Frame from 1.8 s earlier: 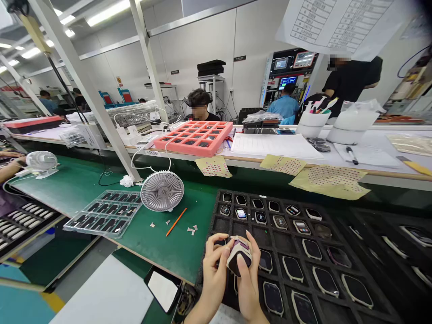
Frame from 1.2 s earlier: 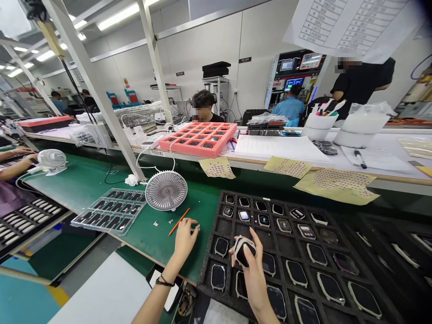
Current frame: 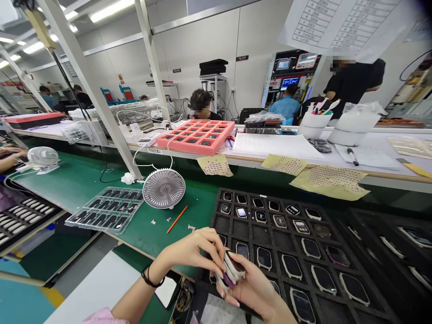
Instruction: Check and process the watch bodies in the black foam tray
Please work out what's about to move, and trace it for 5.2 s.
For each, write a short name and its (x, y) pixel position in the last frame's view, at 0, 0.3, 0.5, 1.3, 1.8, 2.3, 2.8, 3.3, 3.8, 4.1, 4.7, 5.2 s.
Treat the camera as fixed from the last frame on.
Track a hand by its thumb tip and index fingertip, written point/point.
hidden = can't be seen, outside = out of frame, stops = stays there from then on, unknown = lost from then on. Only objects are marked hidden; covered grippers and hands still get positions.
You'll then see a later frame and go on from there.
stack of watch bodies: (230, 270) (222, 278) (215, 281) (225, 265) (226, 275) (250, 274) (273, 239) (280, 252) (295, 257) (293, 259) (294, 261) (296, 262)
silver watch body: hidden hidden hidden hidden hidden hidden hidden hidden (229, 222) (225, 214) hidden hidden
left hand: (225, 275)/(225, 275) (220, 284)/(215, 265) (211, 266)/(210, 248) (208, 232)/(209, 232) (227, 267)/(231, 269) (249, 275)/(244, 251) (266, 246)/(281, 233) (286, 270)/(290, 242) (243, 213)/(241, 211) (229, 209)/(236, 203) (217, 208)/(229, 206) (231, 207)/(242, 205)
right hand: (226, 252)/(216, 268) (219, 262)/(209, 250) (213, 265)/(206, 252) (225, 246)/(208, 244) (225, 253)/(215, 274) (245, 256)/(231, 264) (267, 237)/(280, 213) (280, 252)/(271, 240) (288, 254)/(280, 239) (285, 261)/(279, 245) (285, 262)/(280, 246) (288, 264)/(282, 248)

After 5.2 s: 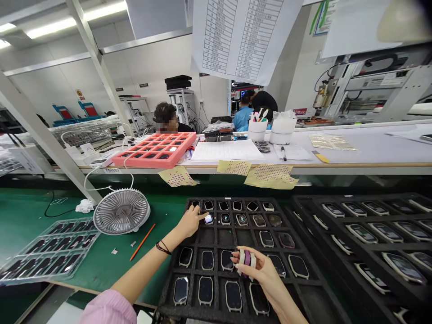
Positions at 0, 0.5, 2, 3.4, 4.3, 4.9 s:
stack of watch bodies: (247, 260) (248, 259) (263, 263) (236, 239) hidden hidden
left hand: (197, 218)/(208, 213) (202, 216)/(214, 211) (225, 215)/(235, 211) (194, 227)/(207, 218) (229, 243)/(232, 223) (216, 241)/(220, 229)
right hand: (239, 265)/(238, 249) (240, 266)/(239, 249) (254, 268)/(251, 250) (227, 247)/(228, 232) (237, 223)/(233, 227) (284, 234)/(284, 231)

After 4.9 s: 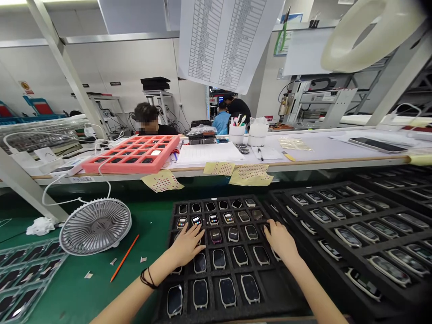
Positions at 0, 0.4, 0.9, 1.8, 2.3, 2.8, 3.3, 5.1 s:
silver watch body: (251, 232) (253, 229) (268, 221) (261, 213) (259, 213) (266, 214) (268, 224) hidden
left hand: (207, 243)/(210, 231) (252, 238)/(255, 228) (267, 229)/(270, 221) (258, 209)/(264, 213) (256, 211)/(263, 212) (266, 208)/(271, 217) (273, 234)/(276, 225) unknown
right hand: (266, 226)/(266, 224) (270, 224)/(265, 222) (279, 214)/(279, 207) (266, 220)/(262, 210) (267, 219)/(261, 208) (272, 219)/(263, 207) (293, 216)/(289, 208) unknown

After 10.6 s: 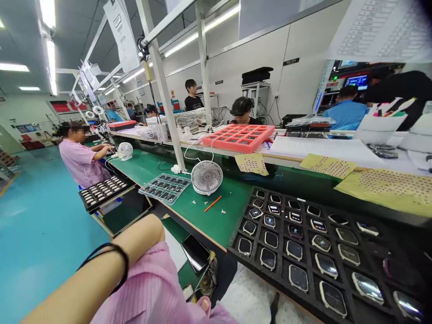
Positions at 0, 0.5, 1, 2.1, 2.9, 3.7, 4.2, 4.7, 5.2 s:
orange stick tool: (213, 203) (213, 203) (216, 198) (233, 195) (248, 207) (254, 213) (258, 218) (258, 214) (242, 208)

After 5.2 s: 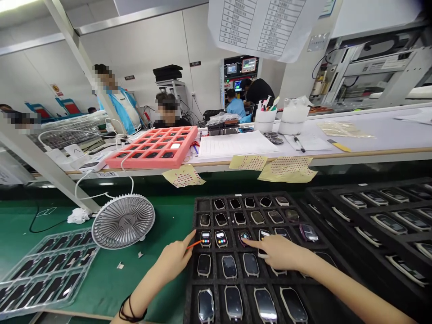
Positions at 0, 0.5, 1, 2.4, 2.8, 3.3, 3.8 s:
orange stick tool: (192, 246) (226, 260) (222, 247) (230, 260) (208, 249) (175, 252) (173, 251)
silver watch body: hidden (239, 248) (232, 249) (238, 253) (221, 247) (201, 206) (203, 208)
left hand: (190, 247)/(194, 230) (226, 262)/(233, 277) (225, 250)/(224, 261) (230, 262)/(235, 282) (219, 249)/(219, 262) (180, 248)/(173, 264) (176, 247)/(177, 254)
right hand: (266, 255)/(244, 239) (231, 229)/(223, 240) (227, 231)/(219, 239) (227, 234)/(231, 245) (212, 233)/(216, 241) (195, 198)/(198, 201) (214, 206)/(215, 202)

